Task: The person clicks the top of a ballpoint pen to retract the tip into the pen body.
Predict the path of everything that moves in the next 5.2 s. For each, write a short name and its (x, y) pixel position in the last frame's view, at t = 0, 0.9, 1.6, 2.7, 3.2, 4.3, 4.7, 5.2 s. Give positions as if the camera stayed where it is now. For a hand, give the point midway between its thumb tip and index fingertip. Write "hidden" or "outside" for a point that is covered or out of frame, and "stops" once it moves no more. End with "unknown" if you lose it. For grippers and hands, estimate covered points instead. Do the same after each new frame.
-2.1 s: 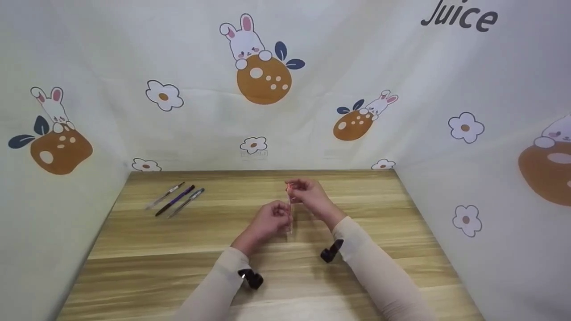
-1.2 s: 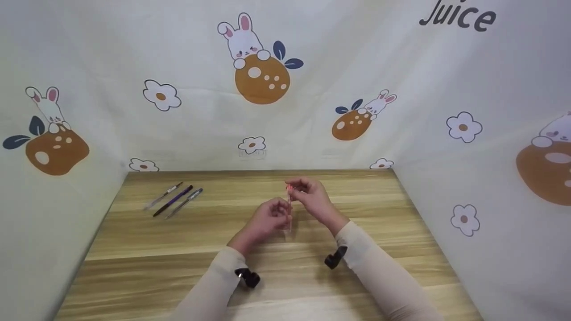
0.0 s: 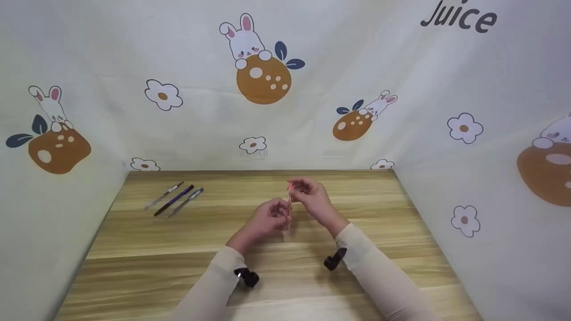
orange translucent pen: (289, 209) (271, 207) (255, 204) (230, 204) (227, 204) (203, 206) (191, 206) (191, 206)
left hand: (285, 218) (265, 217) (249, 214) (222, 213) (219, 214) (196, 212) (186, 211) (185, 212)
right hand: (285, 189) (272, 192) (258, 191) (235, 194) (232, 194) (249, 200) (256, 205) (260, 207)

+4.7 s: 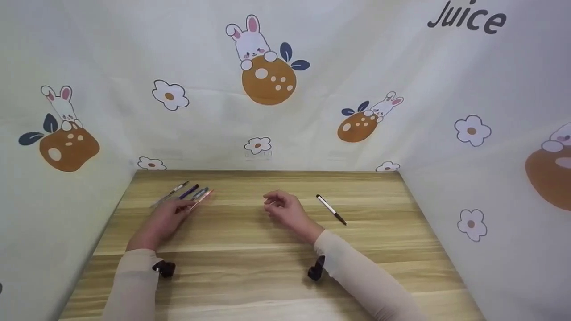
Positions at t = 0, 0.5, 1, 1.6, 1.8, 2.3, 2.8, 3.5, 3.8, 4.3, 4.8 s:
left hand: (190, 210) (189, 211) (190, 212) (188, 213) (189, 212) (204, 209) (236, 211) (266, 216) (272, 217) (280, 218) (278, 218)
right hand: (260, 205) (264, 207) (264, 209) (266, 209) (267, 209) (279, 211) (297, 210) (319, 214) (326, 214) stops

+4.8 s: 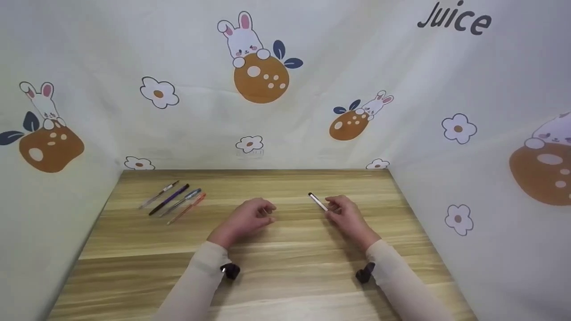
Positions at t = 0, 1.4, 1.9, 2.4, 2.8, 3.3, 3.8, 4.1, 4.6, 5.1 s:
white pen with black ends: (324, 208) (322, 208) (320, 209) (307, 206) (298, 209) (290, 211) (287, 212) (288, 212) (282, 212) (277, 211)
left hand: (271, 217) (267, 218) (265, 217) (262, 212) (262, 210) (266, 206) (269, 208) (268, 207) (268, 200) (270, 193)
right hand: (322, 209) (320, 214) (319, 214) (307, 213) (300, 215) (291, 217) (288, 218) (287, 218) (281, 219) (274, 220)

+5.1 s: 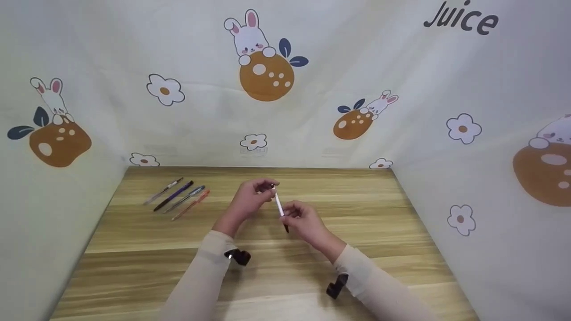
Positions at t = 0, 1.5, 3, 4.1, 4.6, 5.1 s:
left hand: (274, 191) (280, 187) (279, 188) (272, 191) (251, 193) (225, 192)

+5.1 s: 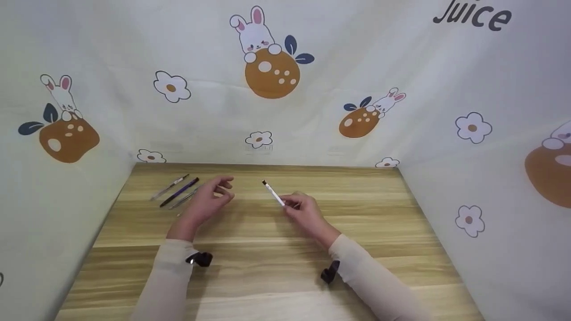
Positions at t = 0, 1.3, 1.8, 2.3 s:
white pen with black ends: (279, 200) (261, 191) (255, 188) (251, 188)
left hand: (230, 189) (205, 200) (199, 201) (200, 199)
right hand: (277, 206) (260, 196) (254, 193) (249, 193)

